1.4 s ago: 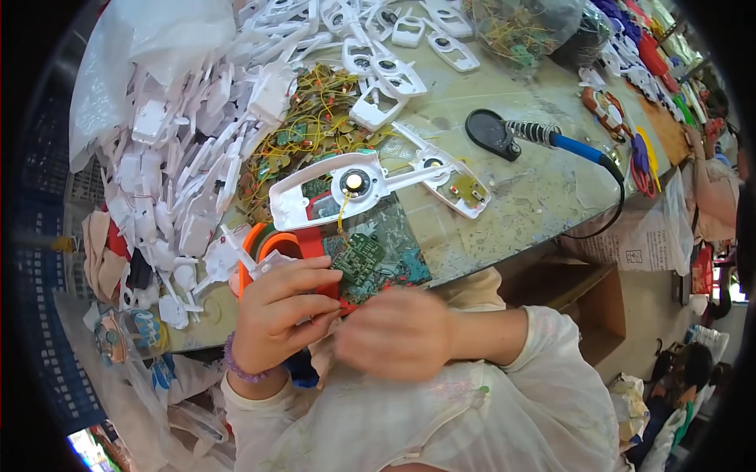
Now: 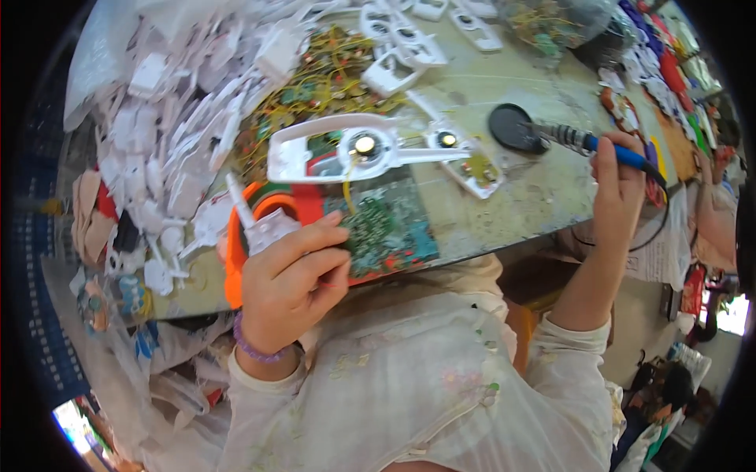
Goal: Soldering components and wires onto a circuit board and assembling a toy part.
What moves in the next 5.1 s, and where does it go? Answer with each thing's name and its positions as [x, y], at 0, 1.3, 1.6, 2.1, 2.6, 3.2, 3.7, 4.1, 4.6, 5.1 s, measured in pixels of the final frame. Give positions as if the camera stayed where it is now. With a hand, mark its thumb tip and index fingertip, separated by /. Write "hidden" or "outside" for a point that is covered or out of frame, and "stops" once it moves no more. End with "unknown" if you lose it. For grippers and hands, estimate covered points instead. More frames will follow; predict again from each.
blue and black soldering iron: [593, 142] [638, 233] [453, 320] [442, 324] [438, 325] [435, 327] [435, 331] [447, 326] [362, 181] [362, 182]
small green circuit board: [371, 221] [383, 214] [374, 220] [378, 220] [379, 221] [379, 221] [378, 223] [378, 222] [371, 227] [361, 233]
right hand: [604, 141]/[601, 135] [675, 277]/[669, 273] [535, 387]/[527, 348] [507, 400]/[507, 359] [478, 396]/[493, 373] [466, 384]/[479, 379] [466, 402]/[480, 383] [483, 391]/[495, 378] [387, 300]/[389, 232] [388, 296]/[394, 239]

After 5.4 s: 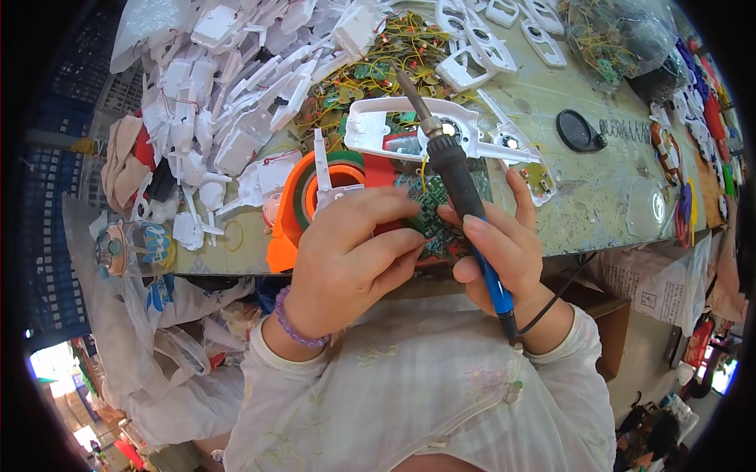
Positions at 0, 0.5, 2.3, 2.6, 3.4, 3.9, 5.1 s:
blue and black soldering iron: [450, 163] [554, 231] [512, 305] [506, 303] [510, 303] [554, 288] [650, 132]
right hand: [450, 275]/[464, 218] [605, 315]/[598, 272] [530, 372]/[539, 361] [531, 370]/[540, 358] [536, 371]/[543, 356] [588, 367]/[591, 333] [658, 121]/[653, 130]

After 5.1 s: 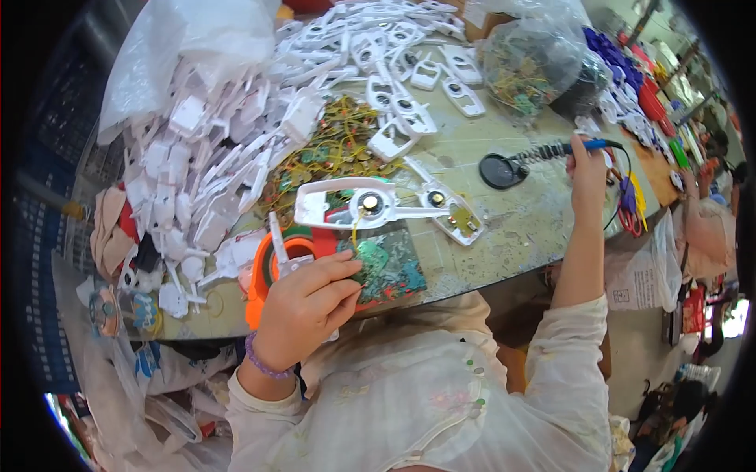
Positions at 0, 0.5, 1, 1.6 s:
blue and black soldering iron: [566, 149] [551, 158] stops
white toy front shell with speaker: [358, 203] [347, 203] [290, 270] [305, 283]
white toy back shell with antenna: [294, 267] [293, 268] [309, 327] [311, 328]
left hand: [353, 293]/[351, 285] [345, 293]/[341, 285] [281, 292]/[270, 280] [291, 238]/[292, 222]
right hand: [576, 135]/[573, 145] [410, 237]/[411, 227] [350, 339]/[332, 340] [346, 349]/[348, 348]

